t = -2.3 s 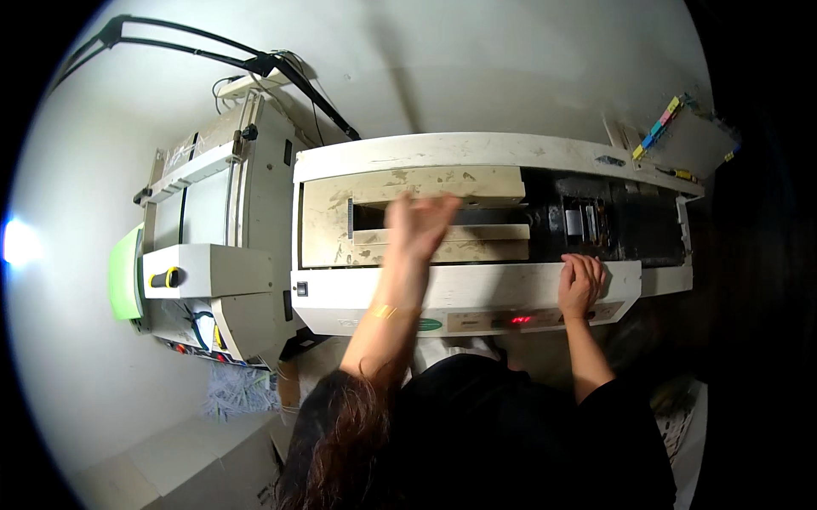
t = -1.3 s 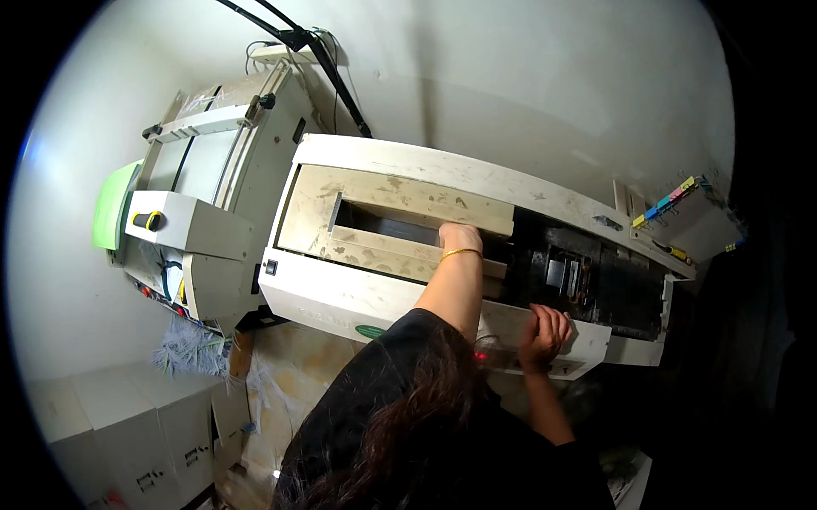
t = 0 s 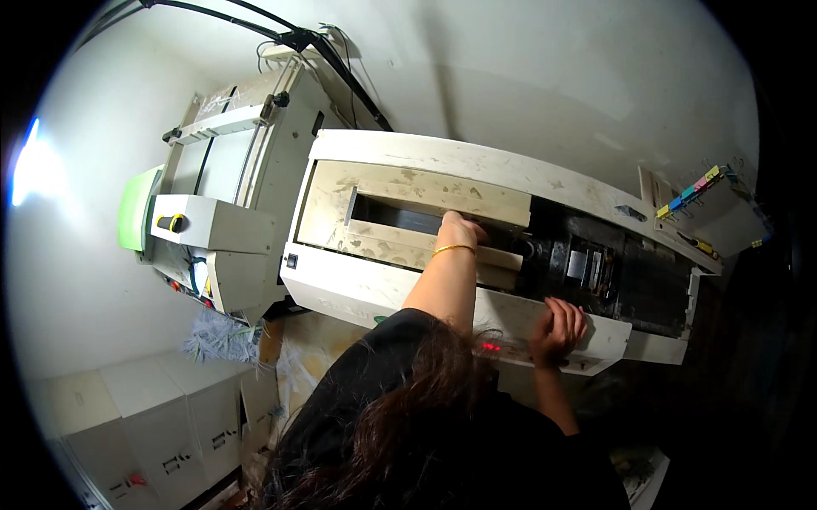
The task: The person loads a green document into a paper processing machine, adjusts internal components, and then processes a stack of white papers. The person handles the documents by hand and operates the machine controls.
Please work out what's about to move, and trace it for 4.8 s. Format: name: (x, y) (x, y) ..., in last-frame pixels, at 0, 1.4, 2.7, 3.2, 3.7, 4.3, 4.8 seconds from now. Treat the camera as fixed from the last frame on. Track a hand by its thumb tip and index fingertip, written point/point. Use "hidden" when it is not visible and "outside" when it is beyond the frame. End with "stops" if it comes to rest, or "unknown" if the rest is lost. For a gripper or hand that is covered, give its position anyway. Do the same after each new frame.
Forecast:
left hand: (451, 207)/(463, 203) (443, 201)/(452, 196) (436, 184)/(443, 179) (428, 194)/(432, 188) (497, 301)/(517, 279) (400, 221)/(386, 230) (411, 226)/(411, 217)
right hand: (551, 310)/(551, 300) (549, 310)/(549, 302) (549, 311)/(550, 302) (549, 309)/(549, 299) (530, 266)/(514, 255) (610, 248)/(595, 246) (598, 313)/(596, 303)

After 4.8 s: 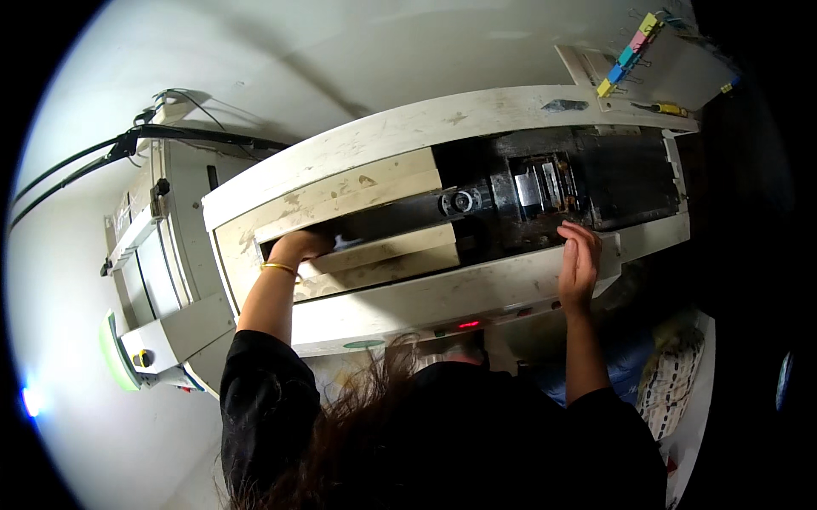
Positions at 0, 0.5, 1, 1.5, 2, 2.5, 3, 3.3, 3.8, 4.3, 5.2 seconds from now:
left hand: (337, 232)/(335, 220) (379, 225)/(382, 206) (397, 230)/(404, 224) (382, 237)/(387, 237) (389, 236)/(399, 229) (391, 239)/(396, 235) (393, 248)/(403, 244) (409, 246)/(413, 245) (414, 235)/(412, 238) (419, 233)/(429, 230) (430, 227)/(445, 224)
right hand: (572, 240)/(565, 229) (559, 237)/(554, 231) (559, 238)/(554, 234) (557, 239)/(552, 237) (557, 243)/(550, 241) (557, 243)/(552, 241) (557, 243)/(553, 241) (556, 242)/(552, 239) (556, 240)/(552, 241) (553, 242)/(550, 243) (494, 200)/(503, 198)

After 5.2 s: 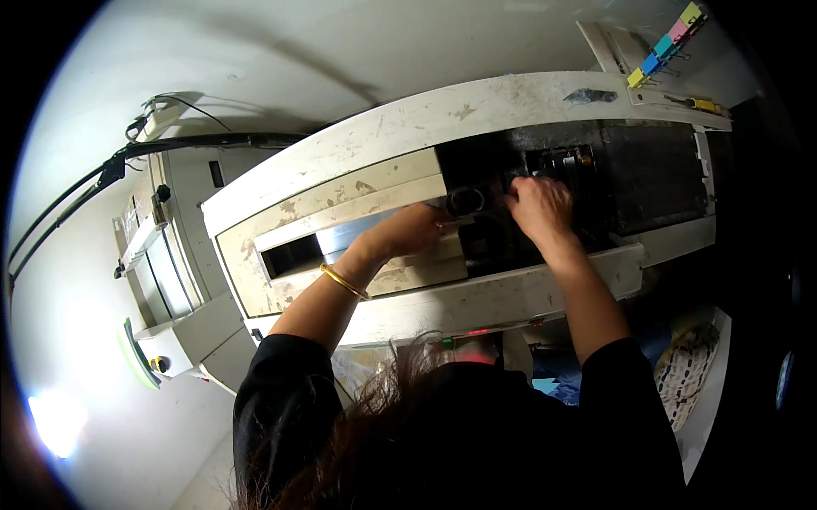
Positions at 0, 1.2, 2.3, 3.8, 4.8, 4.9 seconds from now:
thick stack of white paper: hidden hidden (516, 436) (518, 431) outside (434, 507)
left hand: (439, 228)/(455, 223) (532, 158)/(534, 153) (463, 412)/(463, 406) (499, 408)/(497, 400) (445, 428)/(462, 400) (438, 442)/(458, 414)
right hand: (510, 197)/(519, 195) (566, 161)/(560, 154) (448, 420)/(448, 414) (487, 420)/(484, 407) (419, 500)/(444, 489) (422, 508)/(446, 501)

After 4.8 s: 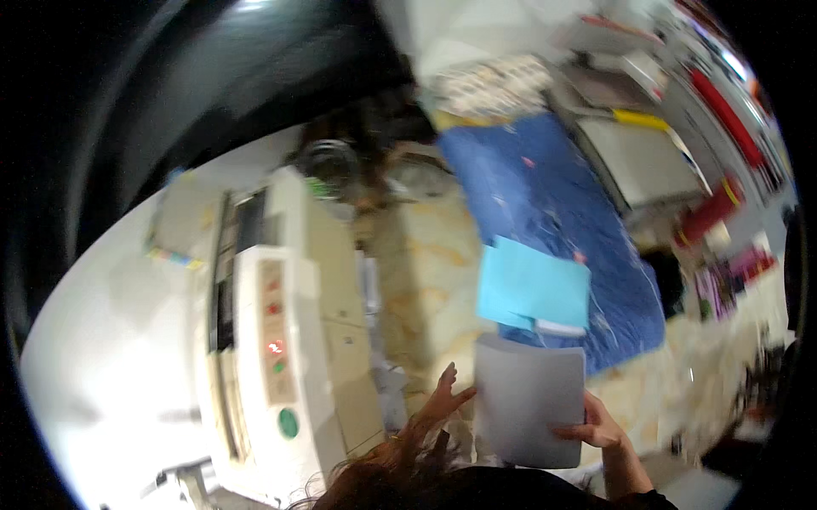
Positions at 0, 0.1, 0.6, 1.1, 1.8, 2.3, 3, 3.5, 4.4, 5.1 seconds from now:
thick stack of white paper: (529, 400) (469, 413) (233, 470) (215, 447) (199, 448) (168, 445) (202, 446) (222, 436) (183, 408) (209, 406)
left hand: (469, 390)/(454, 369) (411, 399)/(413, 373) (271, 499)/(258, 489) (244, 474)/(219, 474) (228, 472)/(207, 484) (227, 476)/(205, 488) (237, 467)/(222, 477) (274, 472)/(262, 470) (214, 435)/(215, 431) (244, 440)/(231, 441)
right hand: (558, 434)/(555, 390) (541, 432)/(522, 389) (301, 400)/(285, 388) (247, 381)/(241, 375) (232, 380)/(225, 372) (204, 393)/(189, 367) (224, 385)/(219, 373) (239, 377)/(232, 368) (190, 358)/(192, 348) (234, 356)/(232, 350)

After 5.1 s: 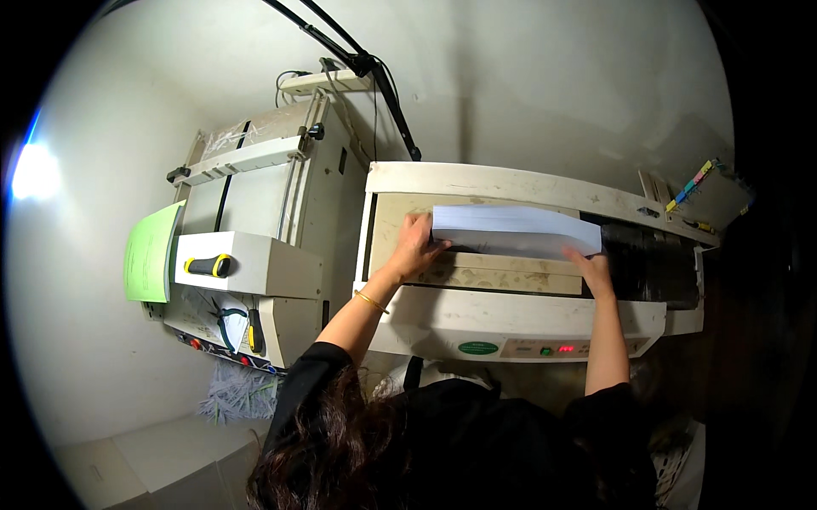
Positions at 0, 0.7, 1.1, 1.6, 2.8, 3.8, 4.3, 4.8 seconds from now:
thick stack of white paper: (514, 232) (506, 227) (509, 227) (504, 228) (496, 225) stops
left hand: (449, 245)/(444, 216) (440, 241)/(431, 213) (441, 239)/(435, 213) (386, 270)/(373, 239) (384, 319)/(370, 317) (386, 317)/(373, 310) stops
right hand: (566, 251)/(571, 239) (558, 254)/(569, 242) (568, 250)/(583, 230) (511, 235)/(508, 206) (512, 236)/(502, 201) (490, 233)/(486, 201) (497, 233)/(493, 201) (501, 234)/(496, 201)

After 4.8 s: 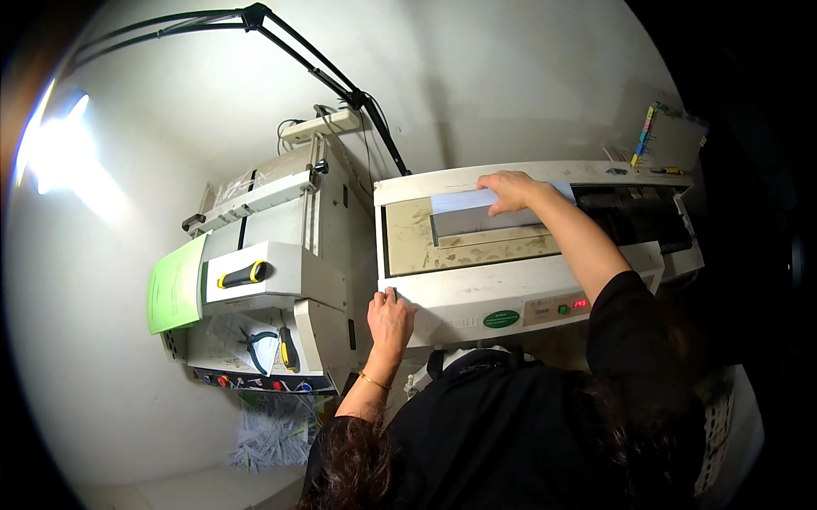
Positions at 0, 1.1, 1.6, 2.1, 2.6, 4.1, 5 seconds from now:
thick stack of white paper: (489, 212) (486, 210) (479, 188) (479, 183) (492, 179) stops
light blue cover sheet: hidden hidden (568, 477) (568, 477) (568, 477) (602, 497) (565, 489)
left hand: (413, 312)/(401, 307) (400, 313)/(389, 310) (387, 312)/(372, 308) (444, 339)/(434, 323) (486, 406)/(488, 388) (635, 464)/(634, 465) (632, 482)/(623, 473)
right hand: (493, 215)/(482, 190) (508, 204)/(514, 185) (463, 218)/(478, 207) (463, 223)/(479, 212) (544, 445)/(547, 445) outside (636, 497)/(672, 494)

